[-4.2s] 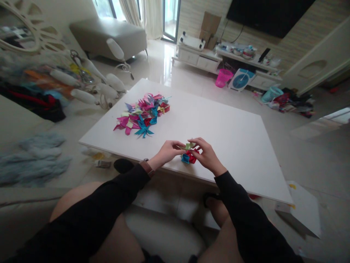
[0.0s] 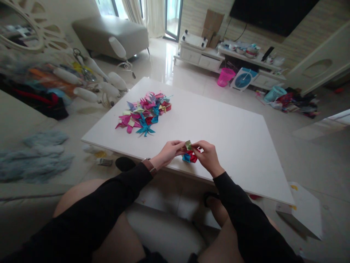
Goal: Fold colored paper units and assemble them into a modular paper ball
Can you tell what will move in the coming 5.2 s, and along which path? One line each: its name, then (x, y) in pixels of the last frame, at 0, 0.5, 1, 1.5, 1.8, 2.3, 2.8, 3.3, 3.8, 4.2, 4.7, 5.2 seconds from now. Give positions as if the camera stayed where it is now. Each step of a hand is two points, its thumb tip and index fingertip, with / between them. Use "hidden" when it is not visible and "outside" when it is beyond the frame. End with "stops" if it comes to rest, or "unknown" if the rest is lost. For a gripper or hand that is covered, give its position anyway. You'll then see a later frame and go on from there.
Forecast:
blue origami crane: (145, 129) (145, 129) (145, 129) (145, 129) (145, 129) (145, 129) (146, 127) (177, 141) (181, 160) (185, 145) (187, 144) (188, 145)
left hand: (188, 142)/(187, 146) (189, 149)/(188, 144) (190, 147)/(187, 142) (182, 136)/(179, 135) (176, 133)/(176, 131) (163, 138)/(162, 135) (155, 135)/(151, 136) (174, 137)/(174, 142) (181, 151)/(177, 155) (175, 133)/(175, 135) (185, 145)/(183, 144) (186, 147)/(184, 147)
right hand: (192, 147)/(190, 149) (189, 148)/(188, 150) (189, 146)/(189, 147) (193, 140)/(192, 142) (192, 142)/(190, 144) (191, 146)/(189, 144) (200, 150)/(198, 149) (201, 149)/(199, 149) (181, 154)/(180, 155) (188, 145)/(189, 147) (190, 144)/(191, 146) (191, 142)/(192, 144)

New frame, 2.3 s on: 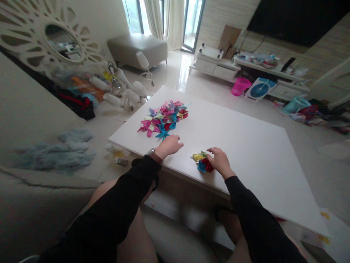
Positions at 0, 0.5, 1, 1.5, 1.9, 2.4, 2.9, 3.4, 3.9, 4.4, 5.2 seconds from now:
blue origami crane: (163, 133) (165, 133) (196, 149) (199, 168) (204, 154) (207, 153) (208, 154) stops
left hand: (182, 145)/(180, 141) (173, 141)/(170, 141) (194, 145)/(193, 150) (202, 160)/(197, 163) (196, 141)/(196, 143) (206, 153)/(203, 153) stops
right hand: (208, 154)/(206, 152) (219, 160)/(216, 158) (221, 159)/(218, 158) (201, 163)/(199, 163) (208, 154)/(209, 156) (211, 154)/(212, 155) stops

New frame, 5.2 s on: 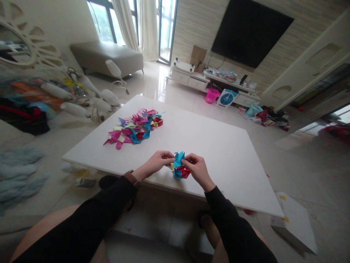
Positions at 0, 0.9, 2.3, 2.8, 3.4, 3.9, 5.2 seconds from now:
blue origami crane: (179, 159) (180, 160) (229, 173) (224, 175) (224, 174) (229, 175) (229, 175)
blue origami crane: (134, 136) (134, 136) (134, 136) (134, 136) (134, 136) (134, 136) (141, 135)
left hand: (177, 161)/(175, 161) (177, 161)/(176, 159) (177, 156)/(177, 156) (176, 157)/(176, 157) (170, 154)/(171, 153) (146, 151)/(143, 148) (142, 134)/(141, 135)
right hand: (181, 160)/(182, 162) (183, 158)/(184, 161) (232, 175)/(231, 175) (228, 177)/(228, 176) (226, 169)/(226, 165) (195, 165)/(194, 167) (203, 174)/(202, 177)

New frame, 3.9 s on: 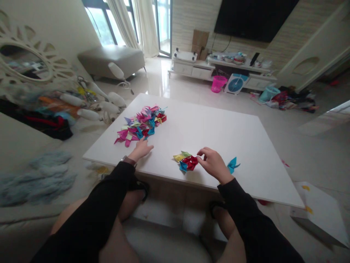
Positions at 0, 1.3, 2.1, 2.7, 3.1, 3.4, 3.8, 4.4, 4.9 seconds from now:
blue origami crane: (139, 132) (146, 132) (211, 152) (205, 150) (203, 150) (202, 149) (227, 144) (248, 170) (241, 174)
left hand: (152, 146)/(149, 144) (146, 131)/(145, 132) (201, 155)/(208, 155) (199, 152)/(200, 145) (196, 152)/(198, 145) (196, 151)/(197, 144) (192, 150)/(195, 143) stops
right hand: (198, 157)/(198, 159) (207, 166)/(206, 169) (215, 152)/(213, 153) (202, 153)/(204, 149) (200, 153)/(202, 150) (205, 150)/(207, 152) (228, 145)/(229, 147) (253, 172)/(252, 172) (246, 174)/(245, 172)

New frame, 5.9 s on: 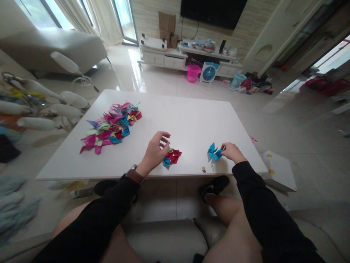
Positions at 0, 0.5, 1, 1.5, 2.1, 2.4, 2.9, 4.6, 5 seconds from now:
small blue origami piece: (115, 140) (115, 140) (115, 140) (115, 140) hidden hidden hidden (140, 139) (170, 147)
left hand: (168, 143)/(170, 137) (168, 144)/(170, 138) (168, 144)/(170, 139) (138, 144)/(137, 142) (129, 147)/(122, 148) (130, 147)/(123, 148) (130, 146)/(122, 148) (150, 154)/(147, 145) (171, 164)/(175, 154)
right hand: (224, 153)/(221, 151) (221, 153)/(220, 151) (217, 141)/(216, 141) (179, 145)/(178, 146) (176, 144)/(175, 146) (177, 145)/(177, 147) (177, 146)/(177, 148) (174, 149)/(175, 151) (173, 149)/(172, 148)

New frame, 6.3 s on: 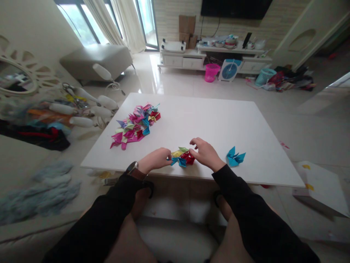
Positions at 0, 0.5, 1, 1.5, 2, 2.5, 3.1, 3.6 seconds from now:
red origami piece: (139, 134) (139, 134) (139, 134) (139, 134) (139, 134) (145, 129) (189, 143) (195, 141)
left hand: (171, 161)/(170, 163) (169, 168)/(172, 166) (171, 164)/(174, 162) (148, 146)/(143, 141) (147, 146)/(143, 142) (155, 142)/(148, 135) (180, 160)/(187, 150) (175, 149)/(180, 146)
right hand: (191, 149)/(190, 146) (190, 150)/(189, 148) (190, 150)/(189, 150) (190, 151)/(189, 151) (189, 152)/(189, 153) (189, 151)/(188, 151) (191, 145)/(188, 144) (197, 141)/(196, 143)

